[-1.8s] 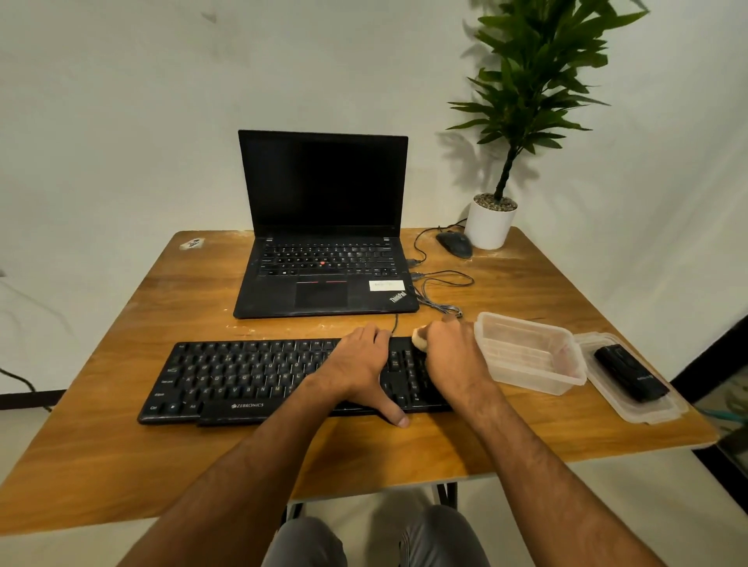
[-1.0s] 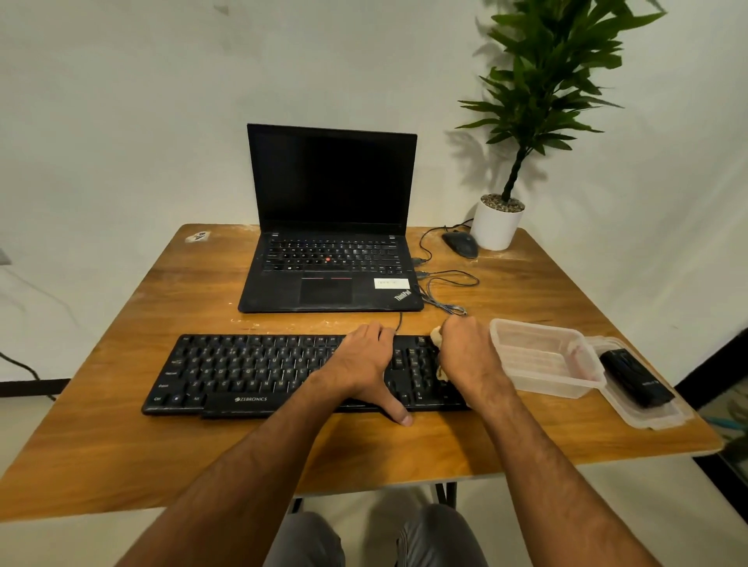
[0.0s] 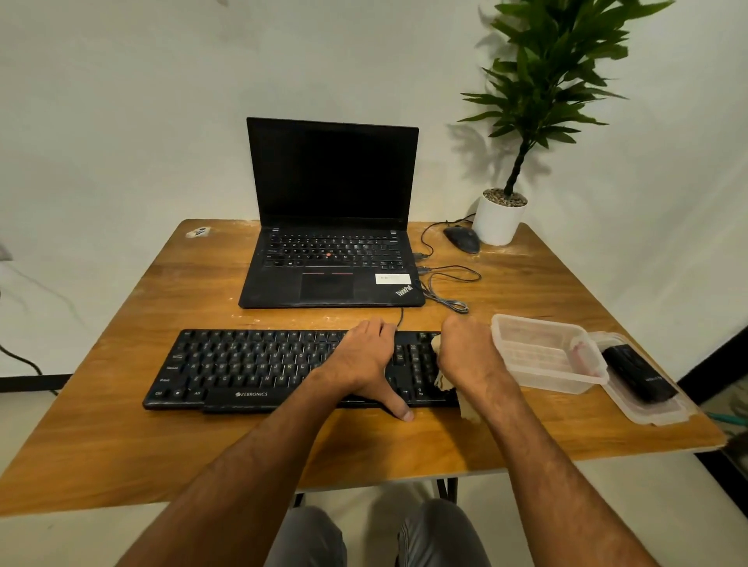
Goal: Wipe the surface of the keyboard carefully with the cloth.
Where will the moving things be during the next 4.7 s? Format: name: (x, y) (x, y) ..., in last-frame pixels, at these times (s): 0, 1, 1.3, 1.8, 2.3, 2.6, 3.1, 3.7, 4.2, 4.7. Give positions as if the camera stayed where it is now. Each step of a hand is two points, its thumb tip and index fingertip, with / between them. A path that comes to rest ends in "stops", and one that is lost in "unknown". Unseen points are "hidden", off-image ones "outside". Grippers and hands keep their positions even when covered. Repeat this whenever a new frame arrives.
beige cleaning cloth: (443, 378) (450, 373) (451, 403) (450, 383) (448, 378) (465, 418) (468, 438) (471, 444) (449, 426) (430, 415)
right hand: (450, 343)/(447, 347) (445, 350)/(435, 335) (442, 376)/(428, 357) (448, 356)/(435, 336) (455, 348)/(446, 344) (461, 381)/(454, 370) (460, 398)/(452, 389) (459, 403)/(453, 391) (443, 395)/(437, 383) (420, 383)/(416, 366)

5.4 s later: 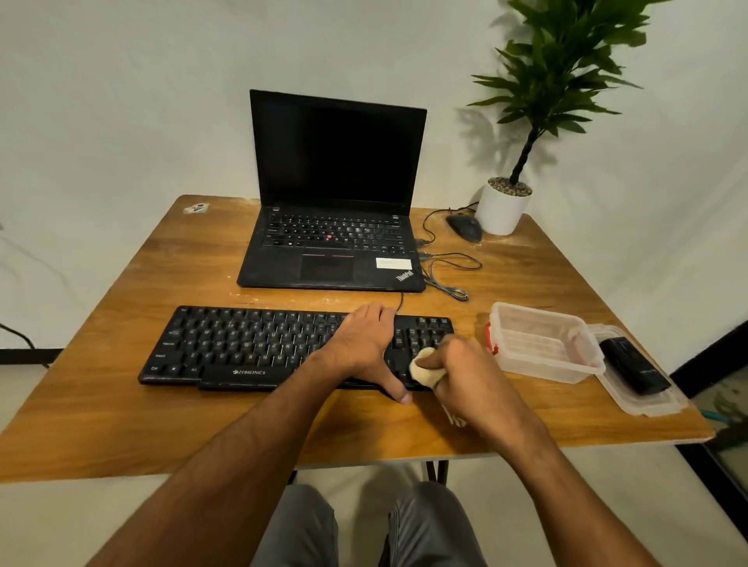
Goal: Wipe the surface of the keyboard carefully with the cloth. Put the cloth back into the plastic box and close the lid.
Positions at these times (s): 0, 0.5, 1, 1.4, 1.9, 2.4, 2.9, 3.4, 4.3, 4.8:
beige cleaning cloth: (425, 372) (451, 376) (400, 435) (465, 373) (491, 354) (508, 348) (514, 370) (551, 337) (565, 332) (546, 344)
left hand: (407, 397)/(395, 315) (409, 399)/(394, 317) (399, 392)/(396, 314) (420, 375)/(414, 303) (491, 312)/(473, 313) (479, 294)/(471, 308) (531, 309)/(528, 276) (534, 275)/(529, 257) (535, 323)/(524, 311) (514, 322)/(512, 313)
right hand: (426, 379)/(410, 353) (466, 385)/(446, 361) (408, 393)/(406, 382) (461, 359)/(457, 326) (499, 324)/(492, 310) (540, 311)/(524, 315) (514, 358)/(515, 324) (549, 364)/(548, 332) (583, 323)/(598, 317) (568, 324)/(575, 308)

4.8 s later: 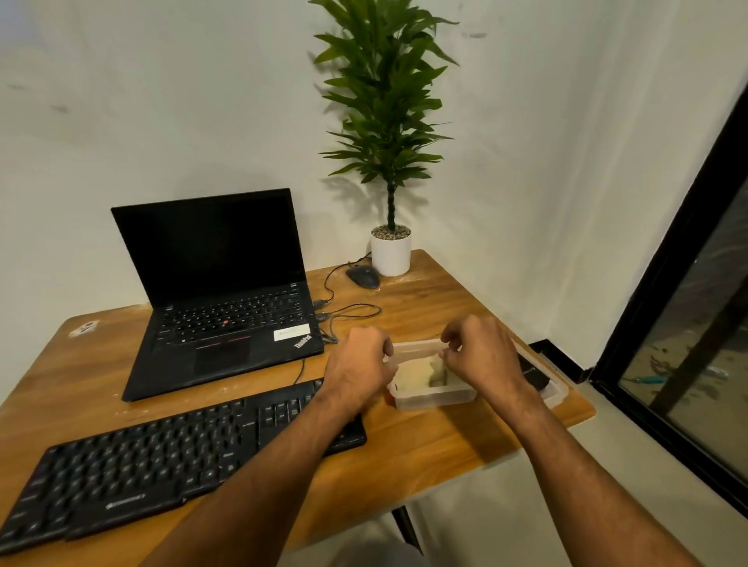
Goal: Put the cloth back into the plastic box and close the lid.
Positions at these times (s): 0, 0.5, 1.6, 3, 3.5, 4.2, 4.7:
black external keyboard: (193, 454) (193, 454) (207, 436) (229, 406) stops
small black rectangular device: (533, 374) (533, 374) (533, 374) (533, 374) (533, 374) (509, 366) (512, 368)
left hand: (396, 361)/(392, 353) (248, 393)/(241, 369) (124, 523)/(58, 456) (155, 471)/(85, 425) (209, 403)/(143, 352) (470, 341)/(449, 297) (497, 366)/(509, 337)
right hand: (437, 350)/(441, 333) (303, 397)/(321, 356) (287, 459)/(325, 381) (294, 426)/(326, 369) (306, 374)/(328, 329) (505, 363)/(524, 351) (512, 388)/(524, 368)

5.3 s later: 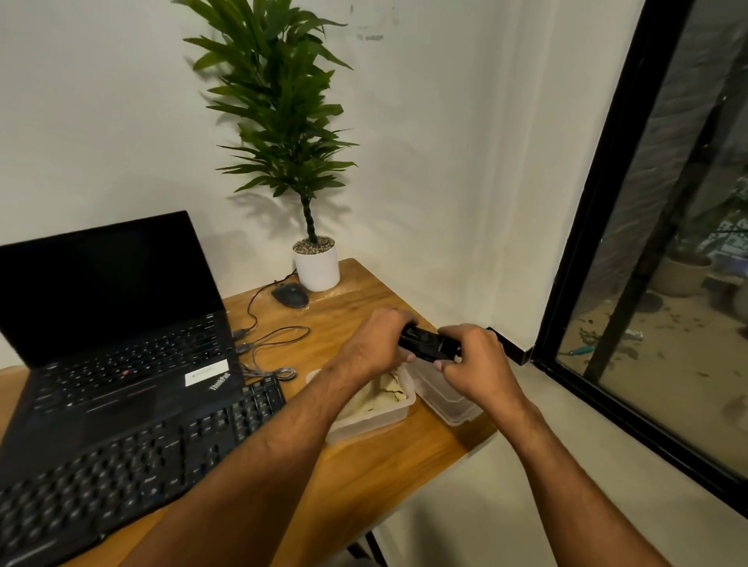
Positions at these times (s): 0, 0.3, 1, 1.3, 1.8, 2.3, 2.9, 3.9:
clear plastic lid: (444, 392) (444, 392) (444, 392) (444, 392) (439, 382) (451, 375) (409, 321) (353, 388)
small black rectangular device: (429, 344) (377, 355) (362, 390) stops
left hand: (414, 354)/(415, 321) (363, 375)/(355, 346) (347, 408)/(338, 387) (349, 407)/(336, 383) (413, 348)/(405, 338) (417, 345)/(419, 343) (362, 278)/(363, 305) (309, 404)/(307, 380)
right hand: (440, 361)/(436, 338) (387, 372)/(382, 333) (367, 390)/(360, 376) (372, 387)/(362, 364) (466, 378)/(472, 375) (493, 392)/(498, 382) (463, 309)/(455, 341) (397, 380)/(402, 359)

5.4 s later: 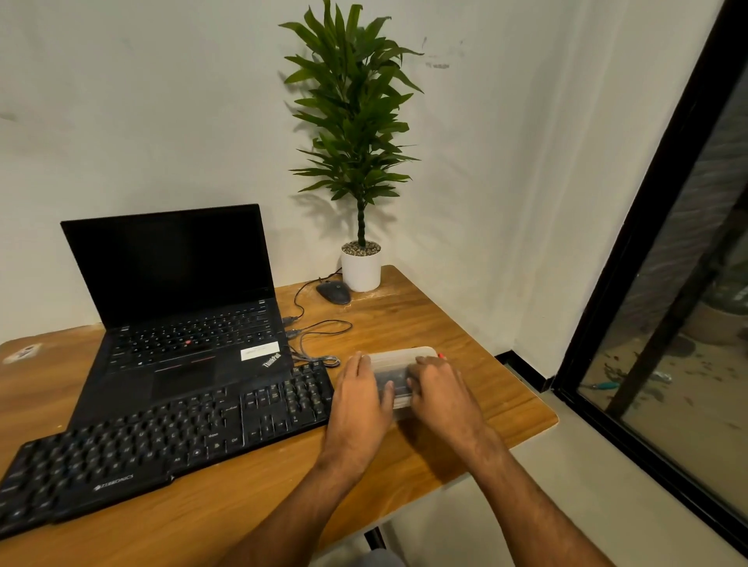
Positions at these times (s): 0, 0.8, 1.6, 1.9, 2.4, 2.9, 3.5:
clear plastic box with red clips: (399, 389) (404, 393) (402, 392) (410, 393) (398, 346) (383, 312) (380, 306)
clear plastic lid: (399, 372) (401, 375) (401, 375) (409, 377) (398, 328) (382, 295) (380, 288)
small black rectangular device: (396, 382) (396, 382) (396, 382) (408, 382) (398, 334) (382, 303) (380, 296)
left hand: (389, 378)/(365, 345) (380, 373)/(367, 373) (368, 376)/(367, 384) (374, 383)/(369, 376) (383, 340)/(369, 330) (372, 303)/(356, 295) (367, 296)/(353, 294)
right hand: (409, 379)/(406, 372) (422, 377)/(414, 362) (417, 384)/(413, 368) (441, 375)/(447, 358) (420, 326)/(430, 316) (391, 306)/(401, 290) (392, 300)/(401, 283)

